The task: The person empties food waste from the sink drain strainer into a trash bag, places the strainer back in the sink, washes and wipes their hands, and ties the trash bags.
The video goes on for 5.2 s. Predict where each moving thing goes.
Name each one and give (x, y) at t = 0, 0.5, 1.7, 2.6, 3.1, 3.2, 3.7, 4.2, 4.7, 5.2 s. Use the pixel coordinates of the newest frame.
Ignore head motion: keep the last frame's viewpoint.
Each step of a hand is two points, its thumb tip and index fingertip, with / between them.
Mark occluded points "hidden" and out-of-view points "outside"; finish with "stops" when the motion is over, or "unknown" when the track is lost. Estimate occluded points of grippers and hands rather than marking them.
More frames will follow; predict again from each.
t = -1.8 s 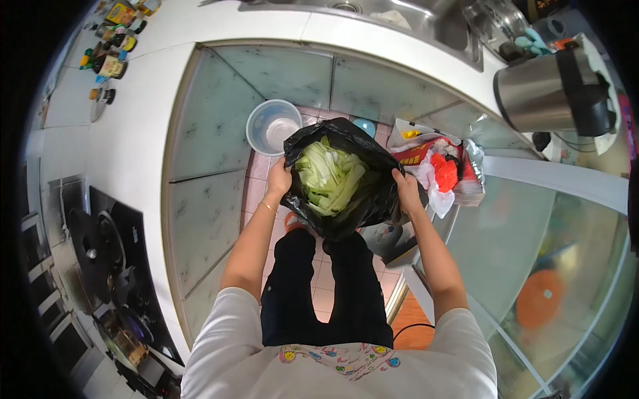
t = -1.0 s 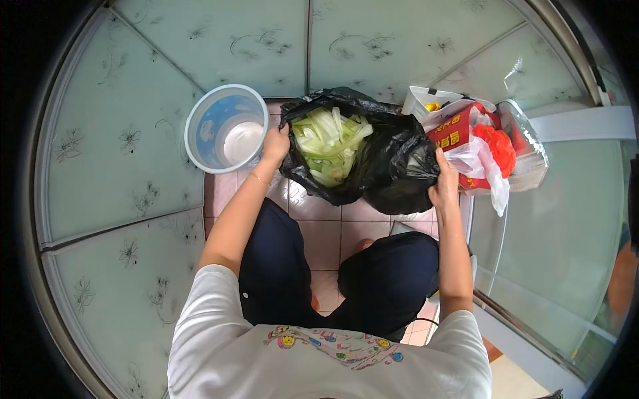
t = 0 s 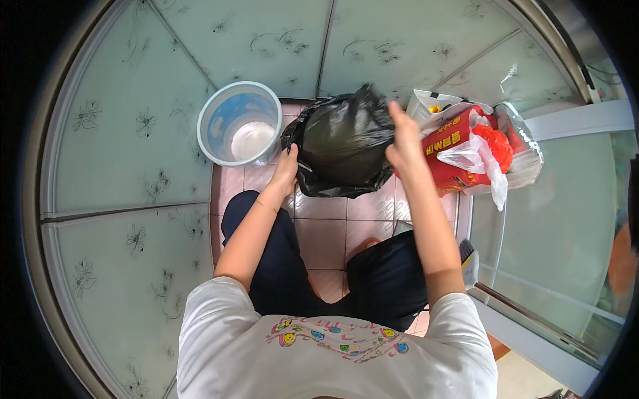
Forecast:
small black trash bag: (344, 138) (345, 149) (361, 148) (353, 146) (356, 147) (355, 147) (348, 149) (349, 140) (349, 147) (347, 147)
left hand: (294, 144)/(302, 148) (343, 124)/(317, 94) (370, 125)/(368, 117) (366, 116)/(365, 118) (381, 134)/(385, 125) (377, 113)/(378, 101) (369, 114)/(359, 117) (374, 142)/(377, 136) (359, 127)/(359, 111) (360, 124)/(356, 116)
right hand: (391, 102)/(380, 103) (364, 109)/(357, 120) (408, 138)/(414, 127) (375, 124)/(378, 110) (362, 130)/(366, 110) (363, 128)/(368, 109) (361, 129)/(368, 109) (367, 121)/(365, 113) (360, 124)/(365, 112) (364, 129)/(369, 119)

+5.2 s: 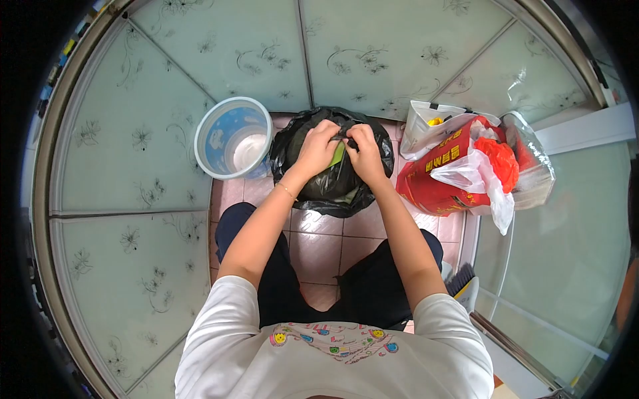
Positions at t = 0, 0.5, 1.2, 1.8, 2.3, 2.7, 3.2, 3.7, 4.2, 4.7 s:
large black trash bag with vegetable peels: (332, 178) (332, 178) (332, 178) (332, 178) (332, 178) (332, 178) (332, 178) (332, 178) (338, 175) (330, 162)
small black trash bag: (327, 164) (326, 156) (328, 158) (317, 166) (318, 165) (318, 164) (315, 164) (317, 159) (318, 154) (325, 145)
left hand: (342, 140)/(338, 131) (315, 110)/(309, 113) (319, 124)/(320, 129) (323, 134)/(323, 130) (323, 156)/(321, 152) (321, 136)/(327, 126) (322, 142)/(321, 139) (306, 126)/(302, 126) (327, 172)/(331, 138) (360, 159)/(362, 145)
right hand: (346, 145)/(350, 134) (342, 150)/(345, 149) (347, 136)/(345, 137) (321, 142)/(331, 125) (327, 143)/(325, 131) (333, 140)/(333, 127) (330, 144)/(335, 140) (338, 154)/(346, 155) (385, 165)/(388, 157) (388, 139)/(386, 139)

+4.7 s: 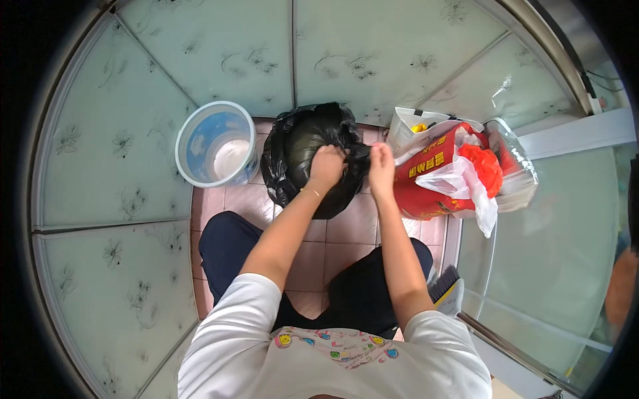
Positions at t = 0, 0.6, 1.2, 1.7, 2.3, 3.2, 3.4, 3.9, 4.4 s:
large black trash bag with vegetable peels: (315, 170) (311, 172) (358, 168) (348, 176) (348, 173) (339, 167) (346, 169) (352, 154) (355, 142)
small black trash bag: (313, 148) (313, 148) (376, 138) (368, 157) (364, 149) (348, 135) (360, 144) (372, 135) (367, 113)
left hand: (344, 166)/(346, 152) (278, 176)/(265, 179) (293, 94)/(286, 99) (290, 126)/(298, 139) (304, 105)/(306, 107) (332, 102)/(325, 81) (322, 98)/(319, 87) (339, 84)/(327, 69) (302, 97)/(299, 99)
right hand: (374, 146)/(372, 146) (362, 152)/(368, 147) (468, 113)/(464, 113) (415, 130)/(414, 124) (392, 114)/(393, 106) (349, 156)/(348, 135) (371, 133)/(378, 115) (426, 82)/(425, 80) (420, 114)/(422, 108)

